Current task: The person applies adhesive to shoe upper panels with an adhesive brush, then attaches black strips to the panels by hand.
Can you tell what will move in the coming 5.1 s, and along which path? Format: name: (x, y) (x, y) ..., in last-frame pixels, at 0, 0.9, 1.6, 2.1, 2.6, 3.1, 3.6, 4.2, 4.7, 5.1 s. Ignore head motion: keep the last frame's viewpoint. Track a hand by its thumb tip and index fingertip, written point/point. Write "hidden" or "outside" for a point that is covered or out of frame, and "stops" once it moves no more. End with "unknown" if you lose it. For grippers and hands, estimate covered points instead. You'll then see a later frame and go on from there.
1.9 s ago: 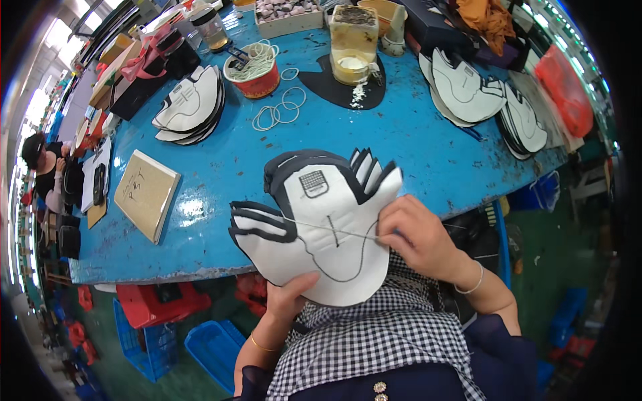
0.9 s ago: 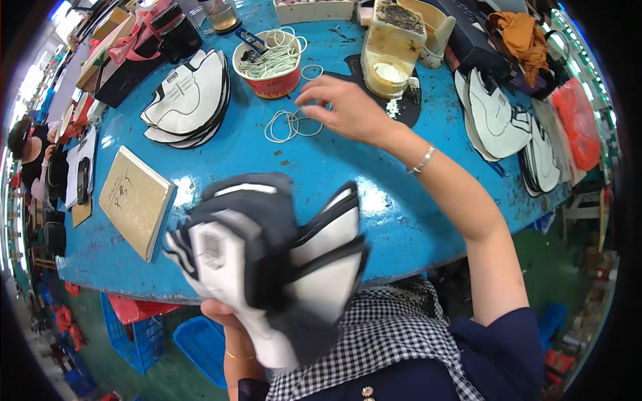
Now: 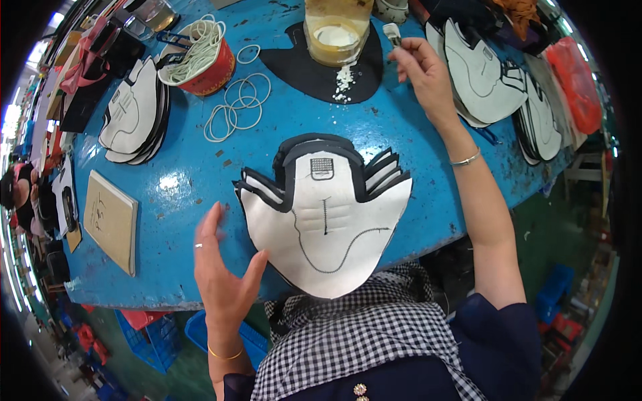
adhesive brush with metal clip: (394, 38) (337, 22) (346, 34) (336, 220) (333, 231) (403, 149) (334, 191) (363, 46) (347, 27) (339, 215)
white shoe upper panel: (326, 219) (326, 219) (326, 219) (326, 219) (326, 219) (221, 259) (193, 232) (193, 232) hidden hidden
white shoe upper panel: hidden hidden hidden hidden hidden (307, 223) (307, 223) (306, 219) (191, 220) (191, 229)
left hand: (263, 252)/(225, 205) (359, 291)/(361, 235) (333, 289)/(342, 268) (330, 287)/(343, 269) (332, 287)/(343, 267) (242, 307)/(235, 307) (338, 294)/(342, 268) (324, 282)/(343, 260) (227, 275)/(216, 256) (338, 298)/(342, 273)
right hand: (395, 50)/(390, 46) (343, 13)/(346, 5) (357, 35)/(357, 24) (344, 225)/(337, 207) (341, 235)/(331, 224) (415, 153)/(410, 131) (338, 197)/(336, 180) (373, 52)/(369, 40) (358, 25)/(366, 19) (344, 216)/(344, 200)

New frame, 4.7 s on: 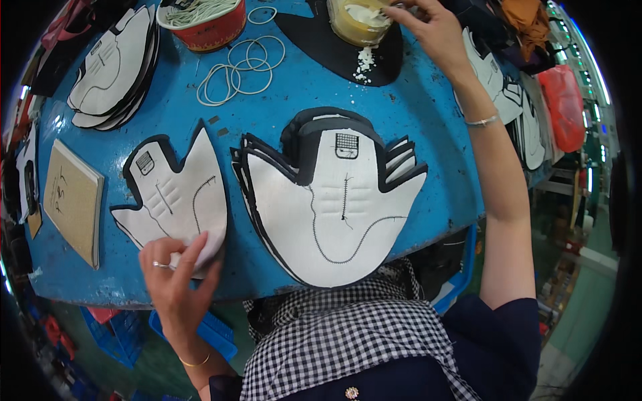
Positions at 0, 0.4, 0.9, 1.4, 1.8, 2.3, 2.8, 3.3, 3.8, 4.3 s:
adhesive brush with metal clip: (379, 11) (361, 203) (356, 226) (406, 182) (351, 189) (395, 132) (376, 13) (367, 176) (358, 202) (424, 161)
white shoe upper panel: (338, 206) (338, 206) (338, 206) (183, 211) (181, 210) (181, 210) hidden hidden hidden hidden
white shoe upper panel: hidden hidden hidden (330, 209) (330, 209) (333, 207) (156, 211) (166, 203) stops
white shoe upper panel: hidden hidden hidden hidden hidden hidden (333, 206) (333, 206) (333, 206) (253, 244)
left hand: (213, 269)/(203, 247) (342, 293)/(351, 266) (337, 285)/(354, 260) (220, 289)/(212, 268) (335, 294)/(345, 265) (335, 284)/(362, 259) (186, 285)/(169, 278) (332, 289)/(344, 261) (334, 295)/(345, 265) (255, 303)/(273, 294)
right hand: (392, 12)/(399, 8) (366, 204)/(370, 186) (359, 227)/(364, 217) (406, 186)/(412, 166) (352, 195)/(359, 179) (391, 136)/(396, 117) (380, 11)/(390, 5) (372, 174)/(376, 154) (360, 211)/(361, 195) (430, 164)/(434, 145)

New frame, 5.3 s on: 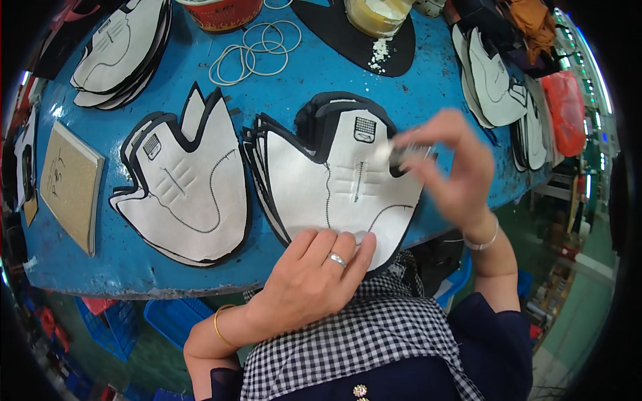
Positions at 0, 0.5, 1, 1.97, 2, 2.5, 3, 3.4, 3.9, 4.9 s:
adhesive brush with metal clip: (399, 152) (388, 6) (416, 48) (441, 142) (438, 144) (366, 171) (388, 158) (390, 4) (399, 14) (371, 160)
white shoe upper panel: (346, 186) (190, 167) (183, 170) (183, 170) (183, 170) hidden hidden hidden hidden hidden
white shoe upper panel: hidden (348, 187) (348, 187) (314, 218) (287, 218) (187, 179) (187, 179) (187, 179) (187, 179) hidden
white shoe upper panel: hidden hidden hidden (344, 187) (344, 187) (344, 187) (344, 187) (344, 187) (343, 194) (190, 194)
left hand: (345, 263)/(358, 238) (248, 252)/(253, 221) (351, 274)/(362, 245) (311, 277)/(339, 257) (288, 282)/(315, 265) (344, 278)/(355, 248) (339, 277)/(344, 254) (333, 282)/(346, 261) (340, 255)/(368, 233) (344, 273)/(358, 250)
right hand: (400, 156)/(407, 137) (391, 5)/(401, 1) (423, 56)/(419, 47) (437, 149)/(444, 131) (438, 149)/(444, 132) (366, 177)/(375, 160) (392, 158)/(395, 140) (392, 2)/outside (411, 22)/(416, 13) (372, 171)/(381, 155)

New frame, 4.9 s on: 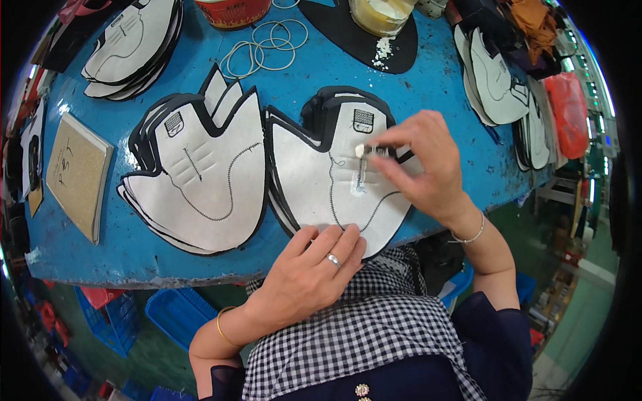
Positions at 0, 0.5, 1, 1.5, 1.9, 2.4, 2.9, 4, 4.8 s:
adhesive brush with metal clip: (373, 151) (449, 125) (367, 183) (365, 198) (404, 2) (417, 11) (368, 149) (370, 169) (411, 31)
white shoe upper panel: (346, 178) (330, 209) (189, 175) (189, 175) (189, 175) hidden hidden hidden hidden
white shoe upper panel: hidden (344, 178) (344, 178) (344, 178) (350, 185) (177, 168) (177, 168) hidden hidden
left hand: (346, 265)/(360, 241) (334, 286)/(364, 271) (327, 268)/(338, 238) (342, 269)/(353, 243) (344, 254)/(363, 233) (267, 246)/(268, 216) (344, 266)/(355, 239) (327, 261)/(340, 230) (339, 250)/(354, 229)
right hand: (374, 162)/(382, 146) (453, 129)/(455, 113) (375, 186)/(377, 167) (369, 201)/(372, 185) (404, 5)/(409, 3) (423, 20)/(425, 16) (367, 160)/(373, 142) (373, 176)/(380, 157) (417, 38)/(417, 28)

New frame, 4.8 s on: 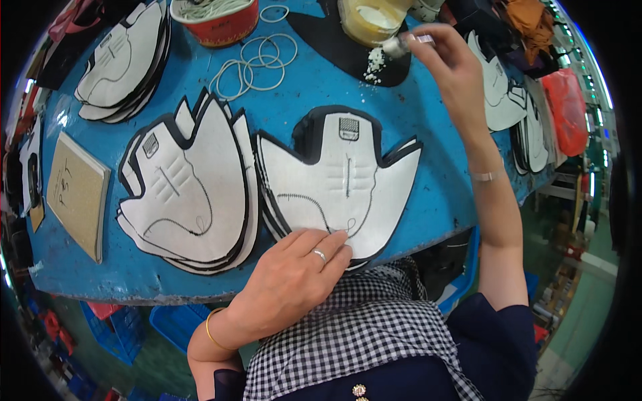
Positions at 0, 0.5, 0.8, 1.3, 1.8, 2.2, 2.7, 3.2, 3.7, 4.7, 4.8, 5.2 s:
adhesive brush with metal clip: (405, 42) (384, 8) (399, 26) (358, 152) (392, 162) (416, 149) (354, 184) (358, 192) (379, 9) (356, 166) (357, 202) (416, 140)
white shoe upper panel: (341, 188) (284, 248) (185, 187) (184, 194) (184, 194) (184, 194) hidden hidden hidden hidden hidden hidden
white shoe upper panel: hidden (337, 189) (337, 189) (337, 189) (335, 209) (283, 293) (187, 194) (187, 194) (187, 194) hidden hidden hidden
white shoe upper panel: hidden hidden hidden hidden hidden (335, 193) (335, 193) (335, 193) (241, 263) (188, 189) stops
white shoe upper panel: hidden hidden hidden hidden hidden hidden hidden hidden (334, 192) (334, 192) (334, 192) (321, 245)
left hand: (335, 268)/(349, 248) (284, 311)/(284, 316) (218, 247)/(205, 235) (338, 273)/(345, 246) (326, 269)/(350, 248) (269, 342)/(259, 335) (338, 280)/(346, 251) (336, 266)/(353, 246) (268, 332)/(266, 318) (344, 269)/(358, 247) (344, 269)/(360, 246) (324, 313)/(349, 308)
right hand: (411, 49)/(412, 39) (392, 8)/(400, 3) (408, 35)/(414, 27) (359, 161)/(365, 142) (390, 175)/(396, 156) (418, 152)/(420, 137) (359, 190)/(362, 171) (366, 194)/(369, 176) (390, 11)/(398, 6) (356, 178)/(361, 163) (358, 202)/(361, 188) (416, 146)/(419, 132)

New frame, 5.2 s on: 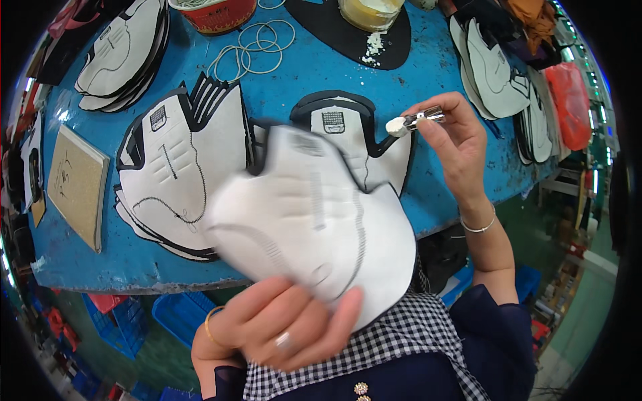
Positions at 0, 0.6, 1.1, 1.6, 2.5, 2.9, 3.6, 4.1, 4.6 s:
adhesive brush with metal clip: (414, 120) (348, 159) (369, 143) (380, 0) (350, 142) (414, 117) (346, 137) (374, 115) outside
white shoe upper panel: (316, 226) (191, 172) (191, 172) hidden hidden hidden hidden hidden hidden
white shoe upper panel: (346, 138) (346, 138) (333, 180) (190, 171) (177, 165) (177, 165) hidden hidden hidden
white shoe upper panel: hidden hidden hidden (335, 171) (335, 171) (334, 207) (190, 174) (190, 174) hidden
white shoe upper panel: hidden hidden hidden hidden hidden (342, 112) (342, 112) (329, 173) (210, 192)
left hand: (320, 299)/(346, 294) (344, 267)/(353, 238) (331, 247)/(346, 221) (220, 264)/(220, 254) (335, 253)/(348, 230) (326, 276)/(342, 266) (330, 254)/(338, 230) (330, 238)/(347, 216) (216, 284)/(217, 279)
right hand: (414, 126)/(418, 112) (347, 169)/(350, 151) (373, 149)/(374, 128) outside (353, 155)/(358, 138) (413, 125)/(415, 109) (346, 151)/(350, 133) (378, 123)/(381, 102) outside

